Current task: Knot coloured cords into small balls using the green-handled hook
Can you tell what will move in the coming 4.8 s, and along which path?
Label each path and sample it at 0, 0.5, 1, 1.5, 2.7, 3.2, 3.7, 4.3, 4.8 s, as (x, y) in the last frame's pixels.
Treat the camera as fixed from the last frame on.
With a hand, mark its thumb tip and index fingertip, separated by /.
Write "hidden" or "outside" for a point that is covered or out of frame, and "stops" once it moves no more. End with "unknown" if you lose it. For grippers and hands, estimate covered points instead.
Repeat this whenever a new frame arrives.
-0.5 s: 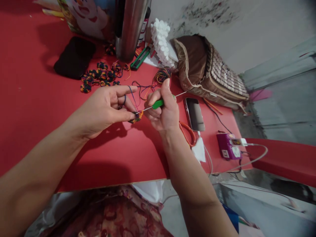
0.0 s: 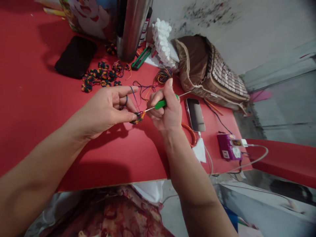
green-handled hook: (162, 103) (168, 103) (170, 103) (166, 108) (149, 131) (163, 116) (170, 106) (166, 115) (164, 105)
small knotted ball of coloured cord: (139, 118) (137, 118) (136, 117) (132, 115) (132, 101) (132, 105) (133, 112) (132, 109) (135, 109)
left hand: (141, 117)/(143, 94) (140, 116)/(139, 91) (138, 115)/(137, 90) (136, 114)/(133, 90) (141, 100)/(129, 64) (136, 106)/(143, 75) (137, 110)/(151, 90) (131, 107)/(147, 76) (136, 109)/(146, 75)
right hand: (171, 71)/(151, 103) (184, 72)/(154, 106) (188, 71)/(154, 107) (160, 85)/(143, 109) (123, 126)/(127, 104) (162, 98)/(140, 107) (170, 78)/(148, 104) (166, 90)/(142, 107) (174, 71)/(148, 104)

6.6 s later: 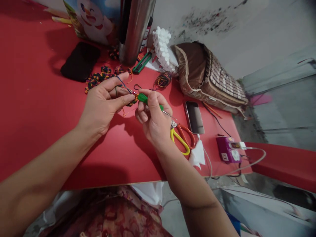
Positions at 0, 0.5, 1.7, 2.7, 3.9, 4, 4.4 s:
green-handled hook: (151, 103) (146, 112) (158, 107) (157, 103) (152, 102) (155, 104) (152, 111)
small knotted ball of coloured cord: (133, 99) (132, 104) (127, 99) (136, 101) (135, 98) (134, 102) (133, 105)
left hand: (133, 97)/(130, 77) (135, 100)/(131, 82) (130, 97)/(127, 75) (139, 101)/(134, 75) (139, 98)/(130, 68) (138, 99)/(129, 68) (140, 104)/(134, 73)
right hand: (149, 88)/(141, 92) (135, 103)/(132, 98) (157, 93)/(145, 98) (166, 84)/(144, 92) (161, 87)/(137, 91) (153, 89)/(138, 94) (144, 104)/(135, 99)

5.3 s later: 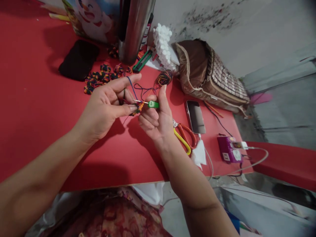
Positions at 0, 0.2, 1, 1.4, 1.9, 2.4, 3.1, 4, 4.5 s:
green-handled hook: (157, 105) (158, 106) (153, 116) (159, 106) (170, 107) (170, 111) (157, 118) (170, 106) (170, 107)
small knotted ball of coloured cord: (138, 108) (136, 103) (136, 106) (135, 105) (138, 116) (135, 115) (129, 106) (135, 113) (134, 114)
left hand: (138, 110)/(142, 79) (138, 106)/(140, 78) (139, 107)/(138, 78) (136, 108)/(139, 79) (141, 115)/(154, 95) (137, 114)/(148, 92) (133, 105)/(133, 84) (136, 113)/(147, 91) (137, 113)/(145, 92)
right hand: (163, 79)/(142, 97) (167, 87)/(140, 96) (148, 105)/(135, 99) (176, 89)/(136, 95) (182, 76)/(154, 107) (180, 83)/(148, 108) (157, 102)/(136, 107) (183, 70)/(152, 103) (184, 75)/(151, 107)

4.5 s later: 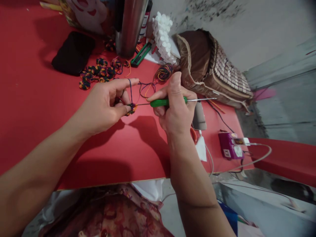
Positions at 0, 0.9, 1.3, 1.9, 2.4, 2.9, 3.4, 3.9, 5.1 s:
green-handled hook: (169, 101) (169, 101) (154, 101) (158, 102) (159, 101) (159, 101) (161, 101) (159, 99) (159, 97)
small knotted ball of coloured cord: (131, 109) (131, 108) (133, 99) (138, 95) (138, 97) (139, 105) (140, 103) (140, 98) (138, 97)
left hand: (134, 108)/(143, 86) (134, 107)/(143, 85) (139, 98)/(139, 61) (142, 95)/(132, 72) (141, 99)/(133, 68) (144, 106)/(141, 74) (144, 104)/(140, 72) (142, 99)/(137, 71) (140, 99)/(137, 75)
right hand: (184, 65)/(149, 102) (177, 63)/(148, 98) (155, 81)/(140, 89) (159, 84)/(147, 88) (166, 79)/(148, 87) (175, 64)/(147, 96) (172, 67)/(151, 94) (174, 66)/(151, 92) (175, 65)/(149, 89)

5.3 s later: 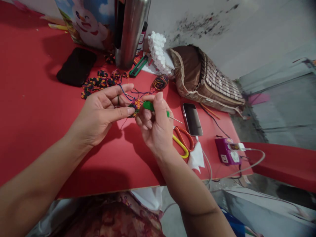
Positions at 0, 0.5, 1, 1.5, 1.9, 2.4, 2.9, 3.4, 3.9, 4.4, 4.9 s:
green-handled hook: (156, 109) (156, 115) (156, 116) (153, 116) (153, 113) (154, 109) (164, 111) (173, 113) (169, 123) (144, 137) (154, 140)
small knotted ball of coloured cord: (135, 108) (135, 110) (134, 107) (132, 106) (131, 108) (135, 109) (137, 125) (137, 129) (132, 120) (130, 111) (129, 110)
left hand: (139, 111)/(135, 87) (141, 112)/(135, 86) (140, 107)/(135, 83) (140, 105)/(131, 76) (139, 114)/(130, 76) (136, 110)/(133, 81) (142, 126)/(148, 94) (142, 132)/(153, 102) (141, 120)/(139, 94) (135, 111)/(134, 93) (136, 108)/(137, 84)
right hand: (158, 83)/(144, 99) (140, 100)/(139, 96) (141, 102)/(137, 98) (149, 103)/(138, 97) (145, 102)/(134, 99) (160, 92)/(136, 98) (183, 82)/(152, 113) (194, 78)/(154, 117) (170, 99)/(142, 120) (121, 125)/(125, 112) (137, 127)/(129, 118)

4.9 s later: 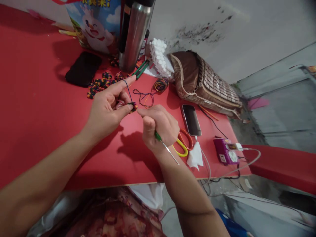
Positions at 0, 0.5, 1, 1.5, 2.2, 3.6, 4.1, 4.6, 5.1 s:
green-handled hook: (156, 134) (170, 118) (161, 111) (160, 107) (154, 109) (152, 119) (153, 112) (155, 111) (158, 112)
small knotted ball of coloured cord: (133, 107) (135, 116) (140, 115) (141, 108) (135, 106) (137, 111) (135, 109) (133, 106) (130, 104)
left hand: (139, 106)/(140, 85) (140, 115)/(153, 93) (147, 114)/(149, 92) (146, 110)/(141, 90) (137, 103)/(135, 84) (142, 107)/(136, 92) (139, 106)/(135, 90) (138, 102)/(132, 88) (135, 102)/(130, 83)
right hand: (140, 121)/(133, 115) (171, 93)/(147, 114) (174, 83)/(145, 110) (175, 84)/(145, 98) (151, 93)/(140, 103) (142, 110)/(133, 105) (159, 100)/(143, 101) (159, 98)/(143, 102) (162, 98)/(145, 102)

